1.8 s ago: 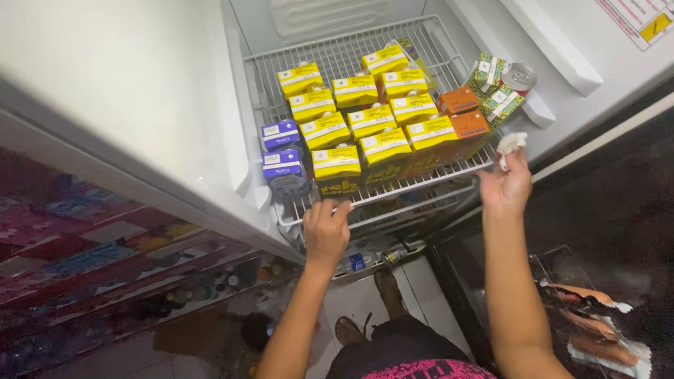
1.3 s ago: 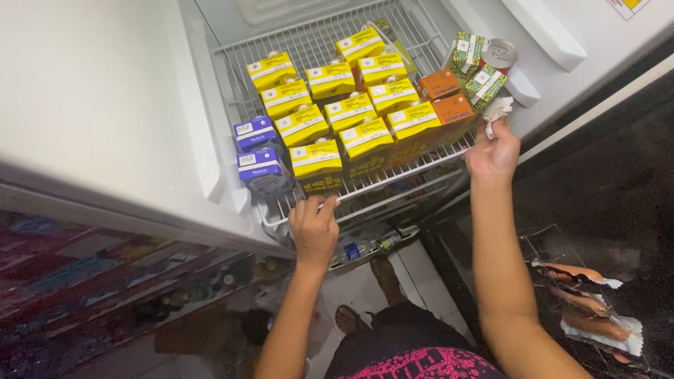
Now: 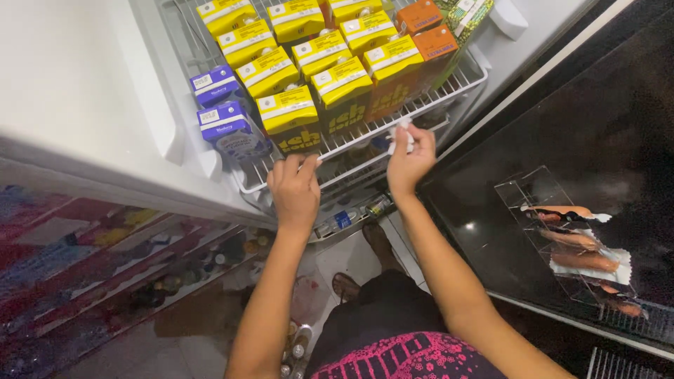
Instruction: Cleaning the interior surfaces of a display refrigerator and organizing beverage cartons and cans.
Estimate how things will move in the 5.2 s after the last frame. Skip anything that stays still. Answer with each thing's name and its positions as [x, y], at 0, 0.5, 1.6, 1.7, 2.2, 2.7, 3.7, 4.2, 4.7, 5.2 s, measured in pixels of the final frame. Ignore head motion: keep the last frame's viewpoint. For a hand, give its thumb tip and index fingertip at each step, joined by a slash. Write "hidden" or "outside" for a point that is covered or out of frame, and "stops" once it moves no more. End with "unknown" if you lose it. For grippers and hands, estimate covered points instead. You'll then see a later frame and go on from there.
crumpled white tissue: [400, 136] [352, 160] [364, 178] [356, 179] [403, 155] [425, 133] [445, 116] [451, 123] [446, 126] [446, 131]
left hand: [319, 160]/[318, 161] [273, 193]/[275, 176] [278, 204]/[279, 195] [292, 214]/[292, 206] [306, 216]/[302, 194] [312, 198]/[310, 185] [314, 199]/[314, 185] [325, 207]/[314, 189] [328, 211]/[315, 191] [331, 215]/[311, 197]
right hand: [397, 123]/[402, 124] [347, 146]/[352, 148] [361, 177]/[362, 179] [355, 177]/[354, 180] [401, 149]/[400, 155] [423, 126]/[426, 131] [443, 115]/[443, 116] [447, 118]/[451, 117] [447, 129]/[444, 130] [446, 130]/[448, 131]

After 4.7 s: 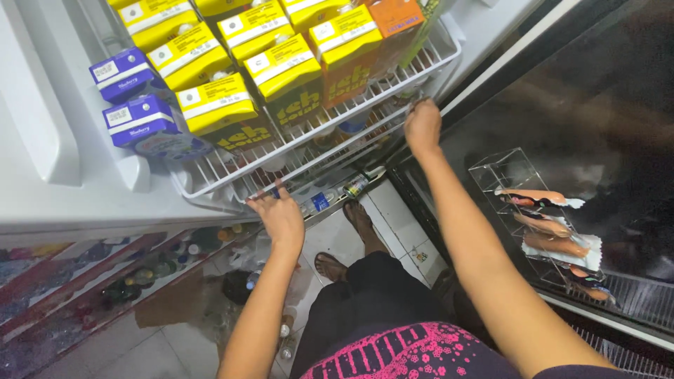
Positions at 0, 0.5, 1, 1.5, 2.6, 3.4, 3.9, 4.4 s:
crumpled white tissue: [413, 107] [412, 113] [416, 106] [418, 109] [416, 106] [370, 146] [316, 172] hidden
left hand: [294, 203]/[278, 183] [297, 207]/[274, 189] [325, 182]/[317, 163] [321, 182]/[318, 163] [321, 180]/[321, 162] [326, 197]/[317, 173] [287, 227]/[283, 217] [254, 253]/[256, 244]
right hand: [414, 111]/[412, 111] [412, 111]/[414, 112] [418, 111]/[416, 107] [418, 109]/[419, 107] [418, 113]/[414, 106] [375, 144]/[370, 148] [320, 170]/[315, 165] [262, 201]/[254, 190]

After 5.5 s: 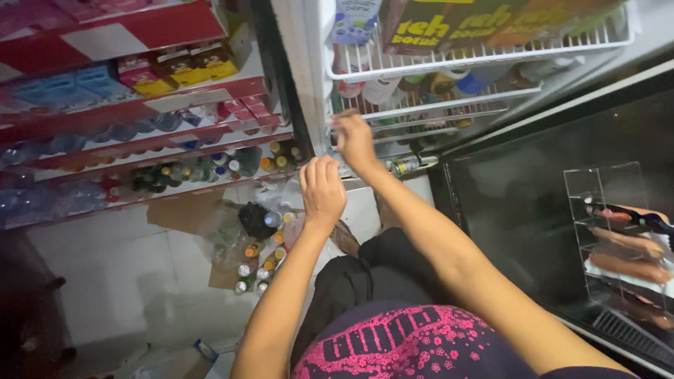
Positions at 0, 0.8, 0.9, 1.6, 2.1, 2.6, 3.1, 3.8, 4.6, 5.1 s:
crumpled white tissue: [336, 128] [424, 139] [421, 140] [435, 127] [453, 126] [467, 127] [456, 120] [456, 118] [428, 126] [418, 133]
left hand: [336, 168]/[338, 163] [401, 154]/[394, 155] [405, 142]/[400, 146] [411, 122]/[408, 123] [412, 124]/[407, 126] [420, 121]/[419, 124] [418, 119]/[421, 120] [419, 121]/[415, 118] [402, 126]/[399, 122] [404, 124]/[406, 127]
right hand: [337, 126]/[330, 126] [421, 135]/[427, 133] [418, 132]/[425, 132] [437, 122]/[442, 124] [451, 120]/[456, 119] [466, 120]/[472, 119] [453, 109]/[458, 109] [456, 109]/[460, 109] [423, 121]/[424, 118] [417, 123]/[422, 124]

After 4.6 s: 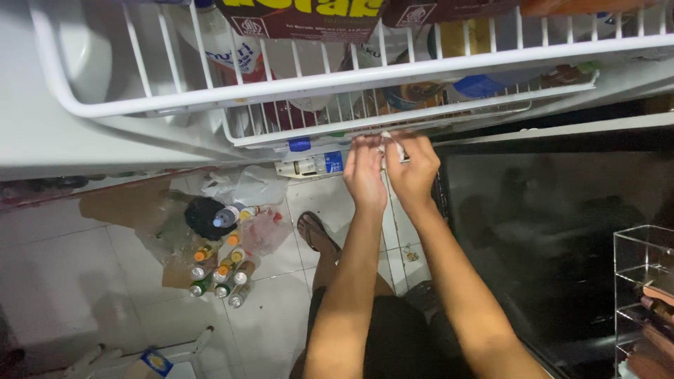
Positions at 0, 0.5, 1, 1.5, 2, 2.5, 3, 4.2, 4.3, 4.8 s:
crumpled white tissue: [394, 148] [383, 153] [380, 153] [384, 155] [393, 147] [400, 145] [390, 135] [398, 137] [395, 138] [407, 150]
left hand: [362, 140]/[360, 133] [366, 137]/[368, 142] [362, 138]/[365, 142] [365, 139]/[368, 144] [366, 135]/[368, 141] [363, 134]/[366, 135] [371, 140]/[373, 132] [370, 129]/[368, 132] [372, 131]/[372, 138] [385, 132]/[381, 136]
right hand: [388, 139]/[388, 136] [383, 138]/[389, 141] [383, 138]/[388, 137] [377, 146]/[381, 143] [395, 137]/[403, 132] [405, 137]/[408, 134] [388, 123]/[396, 127] [392, 129]/[401, 124] [391, 128]/[399, 124] [403, 142]/[410, 136]

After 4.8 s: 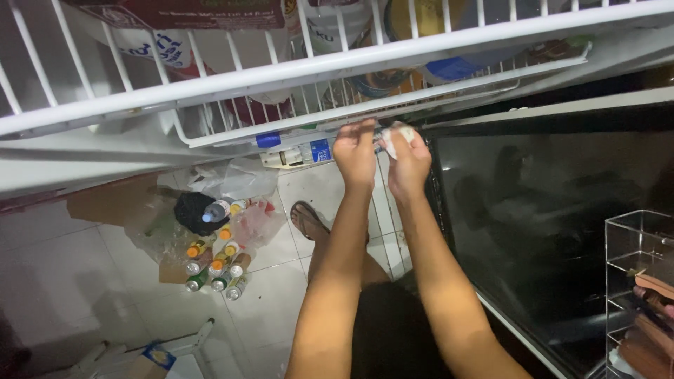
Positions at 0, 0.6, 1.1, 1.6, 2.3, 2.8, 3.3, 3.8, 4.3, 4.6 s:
crumpled white tissue: [396, 138] [411, 131] [420, 135] [422, 136] [403, 134] [400, 130] [397, 127] [400, 126] [401, 125] [411, 143]
left hand: [372, 121]/[368, 124] [396, 116]/[392, 117] [403, 120]/[395, 119] [402, 117]/[393, 118] [377, 118]/[379, 123] [373, 118]/[384, 121] [371, 115]/[374, 120] [369, 118]/[377, 120] [368, 121]/[375, 124] [374, 122]/[378, 121]
right hand: [392, 130]/[399, 124] [415, 124]/[417, 115] [425, 127]/[424, 119] [427, 129]/[426, 119] [401, 113]/[402, 114] [395, 114]/[394, 117] [396, 110]/[395, 116] [399, 112]/[396, 114] [394, 112]/[394, 117] [434, 128]/[423, 115]

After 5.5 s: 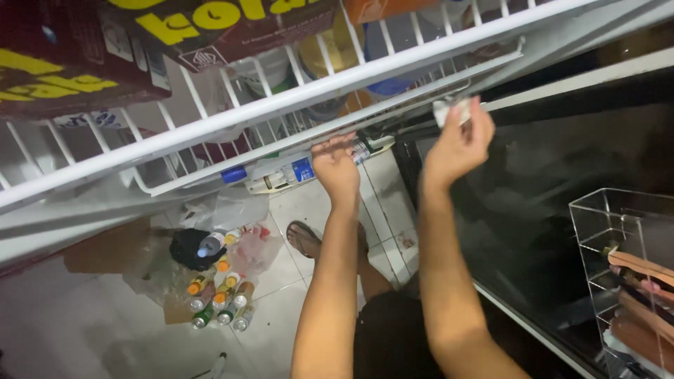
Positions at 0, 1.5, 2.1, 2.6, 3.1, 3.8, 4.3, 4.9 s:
crumpled white tissue: [451, 112] [265, 196] hidden hidden hidden hidden hidden hidden
left hand: [339, 142]/[342, 142] [209, 234]/[204, 223] [206, 225]/[234, 216] [116, 212]/[175, 214] [117, 308]/[153, 312] outside outside outside
right hand: [449, 104]/[472, 96] [271, 186]/[274, 187] [212, 294]/[186, 281] [325, 239]/[336, 177] [385, 299]/[388, 274] outside outside outside

